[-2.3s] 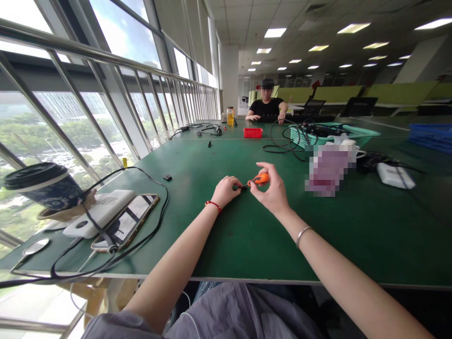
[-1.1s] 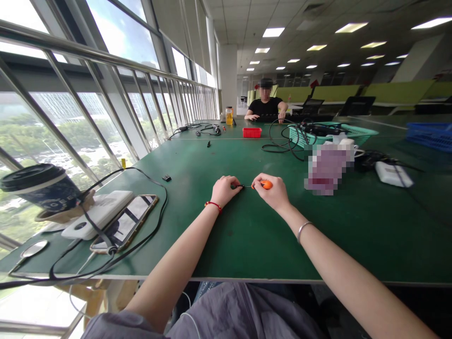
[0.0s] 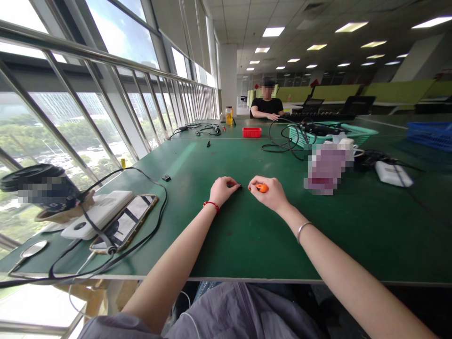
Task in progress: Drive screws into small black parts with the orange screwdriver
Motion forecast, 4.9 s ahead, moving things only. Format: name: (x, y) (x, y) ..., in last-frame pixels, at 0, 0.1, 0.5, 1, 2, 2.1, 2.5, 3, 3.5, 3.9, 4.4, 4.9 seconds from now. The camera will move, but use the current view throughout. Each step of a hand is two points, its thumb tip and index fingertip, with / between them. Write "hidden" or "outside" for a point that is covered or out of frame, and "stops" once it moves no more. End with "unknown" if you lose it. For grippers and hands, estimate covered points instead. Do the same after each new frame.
orange screwdriver: (258, 187) (259, 187) (259, 178) (251, 185) (269, 173) (269, 174) (267, 175) (265, 177) stops
small black plastic part: (234, 186) (234, 185) (238, 187) (240, 189) (237, 189) (235, 188) (189, 180) (173, 187) stops
left hand: (239, 186)/(237, 188) (239, 185)/(237, 187) (241, 187)/(239, 187) (244, 191)/(242, 191) (239, 192)/(239, 192) (238, 191)/(237, 192) (193, 183)/(191, 184) (177, 188)/(172, 190) (172, 186)/(168, 187) stops
right hand: (252, 188)/(250, 191) (252, 188)/(250, 191) (254, 183)/(251, 181) (248, 191)/(245, 189) (265, 177)/(262, 175) (264, 177)/(261, 176) (263, 178)/(260, 177) (261, 180)/(257, 178) stops

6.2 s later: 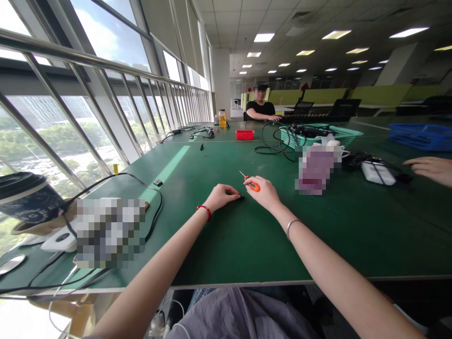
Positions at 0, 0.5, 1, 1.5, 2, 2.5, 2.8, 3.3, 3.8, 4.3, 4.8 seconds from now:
small black plastic part: (239, 196) (238, 194) (237, 194) (241, 192) (242, 194) (242, 194) (242, 195) (243, 197) (215, 188) (182, 188) (182, 188)
left hand: (239, 197)/(237, 198) (242, 197)/(241, 198) (241, 197)/(241, 198) (241, 195)/(242, 194) (239, 195)/(241, 195) (240, 195)/(241, 194) (242, 196)/(243, 196) (241, 200)/(243, 201) (215, 191)/(216, 192) (182, 188)/(181, 188) (183, 187)/(180, 188)
right hand: (248, 188)/(244, 187) (247, 195)/(242, 192) (248, 194)/(243, 192) (247, 194)/(244, 192) (249, 198)/(247, 193) (248, 198)/(246, 193) (254, 193)/(252, 189) stops

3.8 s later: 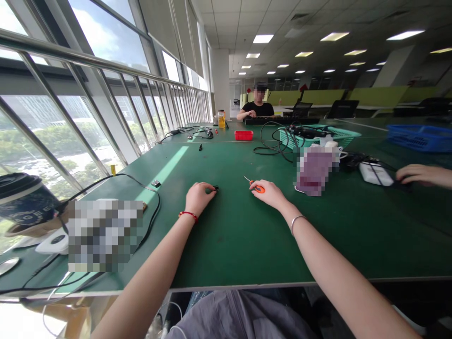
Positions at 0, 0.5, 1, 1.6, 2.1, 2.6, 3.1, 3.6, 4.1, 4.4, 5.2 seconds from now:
orange screwdriver: (256, 186) (255, 187) (254, 187) (255, 187) (253, 186) (261, 172) (253, 180) (252, 181) (251, 181) (252, 185) (247, 182)
small black plastic part: (213, 189) (180, 189) (180, 189) (182, 189) (211, 190) (235, 192) stops
left hand: (214, 192)/(214, 193) (180, 189)/(179, 189) (181, 188)/(179, 189) (182, 189)/(180, 189) (212, 190)/(211, 190) (236, 194)/(237, 194) (234, 196)/(236, 193) (233, 196)/(236, 194) (233, 196)/(236, 194) (233, 197)/(236, 194) (233, 197)/(234, 198)
right hand: (254, 193)/(251, 191) (253, 194)/(250, 192) (252, 194)/(250, 192) (252, 194)/(250, 192) (251, 193)/(248, 188) (254, 173)/(255, 173) (247, 179)/(252, 180) (244, 181)/(249, 182) (244, 181)/(249, 182) (242, 181)/(247, 185) (243, 186)/(245, 175)

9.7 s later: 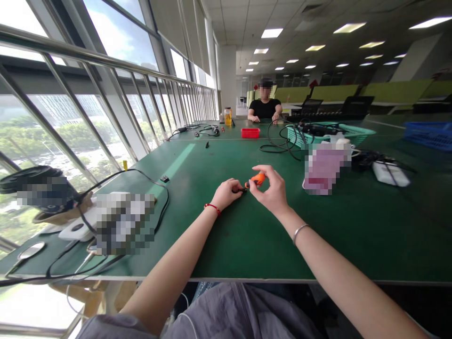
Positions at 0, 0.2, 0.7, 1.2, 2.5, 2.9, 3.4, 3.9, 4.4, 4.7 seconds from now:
orange screwdriver: (256, 180) (258, 186) (255, 179) (256, 182) (266, 182) (267, 182) (264, 178) (260, 175) stops
right hand: (251, 181)/(252, 173) (250, 182)/(251, 177) (251, 183)/(251, 174) (250, 183)/(251, 175) (261, 177)/(263, 184) (262, 176)/(264, 183) (259, 178)/(261, 172) (257, 177)/(259, 168) stops

